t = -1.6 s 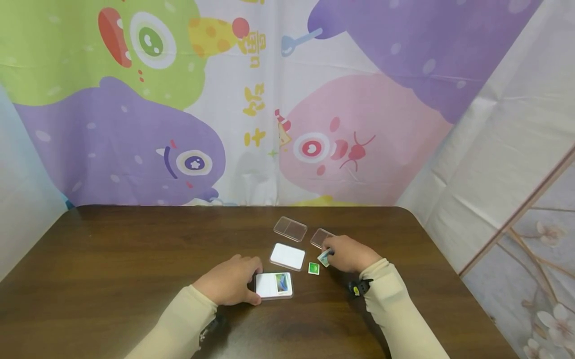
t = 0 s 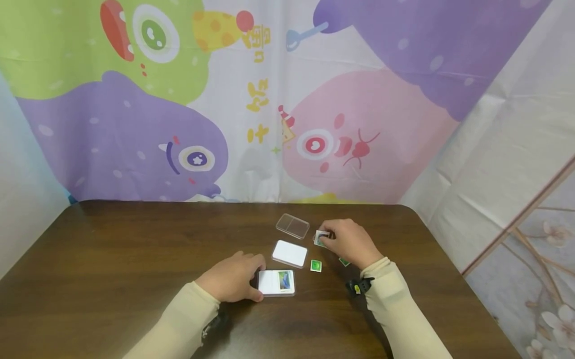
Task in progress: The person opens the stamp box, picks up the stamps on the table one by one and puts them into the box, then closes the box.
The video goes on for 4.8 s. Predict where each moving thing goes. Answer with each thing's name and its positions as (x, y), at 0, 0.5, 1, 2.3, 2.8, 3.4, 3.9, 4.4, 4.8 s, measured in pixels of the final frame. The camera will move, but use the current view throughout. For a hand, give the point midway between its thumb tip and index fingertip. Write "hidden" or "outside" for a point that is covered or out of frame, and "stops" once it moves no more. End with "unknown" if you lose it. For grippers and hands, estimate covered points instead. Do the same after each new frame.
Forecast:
blue landscape stamp: (322, 238) (315, 239) (273, 263) (269, 279) stops
right hand: (314, 236) (309, 234) (273, 256) (265, 271) (265, 274) (275, 266) (283, 278) (284, 276) (303, 252)

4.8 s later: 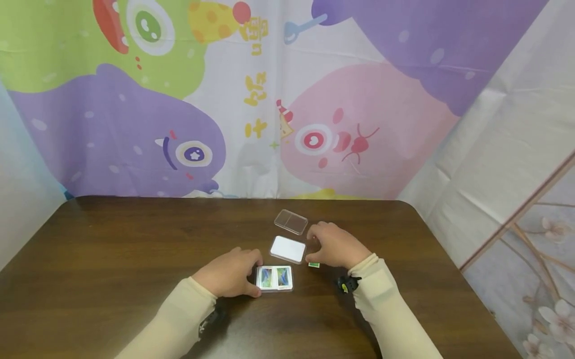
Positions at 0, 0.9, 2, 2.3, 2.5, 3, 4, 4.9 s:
white stamp box base: (274, 278) (276, 278) (264, 273) (256, 269) (248, 263) (236, 248) stops
white stamp box base: (287, 249) (291, 250) (293, 251) (294, 252) (294, 252) (295, 253) (287, 269) (276, 278)
blue landscape stamp: (266, 277) (266, 277) (256, 272) (249, 266) (241, 261) (228, 250) stops
left hand: (259, 278) (268, 270) (255, 271) (246, 267) (237, 264) (226, 251) (264, 264) (259, 277)
right hand: (302, 248) (297, 251) (298, 253) (298, 253) (298, 253) (298, 254) (290, 265) (309, 254)

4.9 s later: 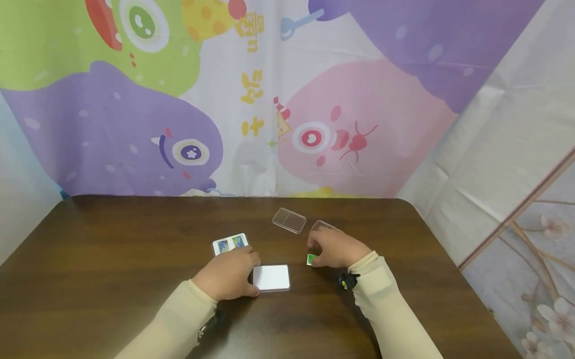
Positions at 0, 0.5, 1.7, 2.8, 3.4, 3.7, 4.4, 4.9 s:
small green stamp: (311, 259) (311, 260) (308, 256) (302, 260) (303, 271) (303, 266) (302, 264) (296, 265)
right hand: (307, 253) (308, 259) (303, 257) (300, 257) (301, 262) (300, 258) (299, 256) (290, 258)

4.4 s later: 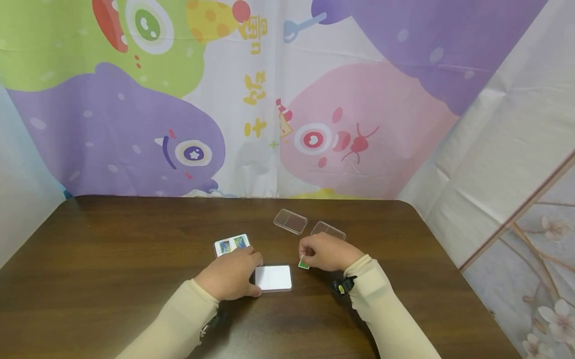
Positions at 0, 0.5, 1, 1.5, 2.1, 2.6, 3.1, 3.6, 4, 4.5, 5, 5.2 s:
small green stamp: (304, 264) (297, 266) (282, 278) stops
small green stamp: hidden hidden (344, 255) (344, 255) (344, 255) (344, 255) (344, 255) (344, 255) (344, 255) (341, 254) (330, 263) (326, 264)
right hand: (300, 256) (292, 258) (278, 269) (277, 270) (279, 268) (279, 271) (279, 272) (306, 251) (335, 246) (340, 255) (332, 260) (326, 259)

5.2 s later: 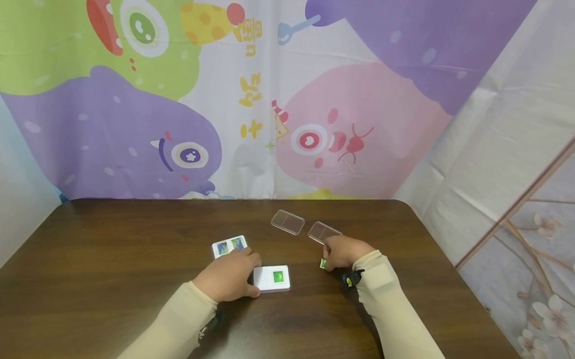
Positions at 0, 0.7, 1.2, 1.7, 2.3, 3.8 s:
small green stamp: (323, 264) (317, 269) (314, 271) (311, 265) (307, 275) (308, 257)
right hand: (324, 259) (314, 260) (310, 264) (307, 258) (304, 271) (304, 253)

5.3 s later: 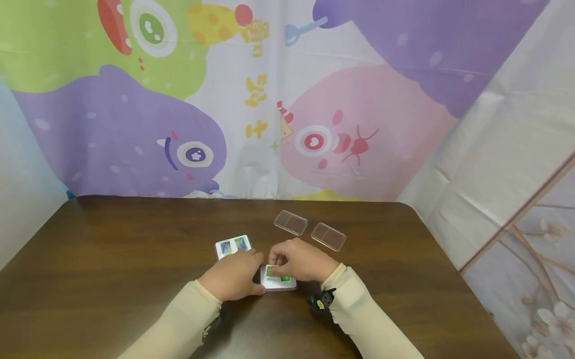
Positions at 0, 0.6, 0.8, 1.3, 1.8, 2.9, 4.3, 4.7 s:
clear plastic lid: (328, 236) (328, 236) (328, 236) (328, 236) (328, 236) (321, 237) (302, 249) (301, 248)
right hand: (271, 267) (267, 272) (267, 270) (266, 270) (266, 272) (319, 237) (306, 251) (303, 248)

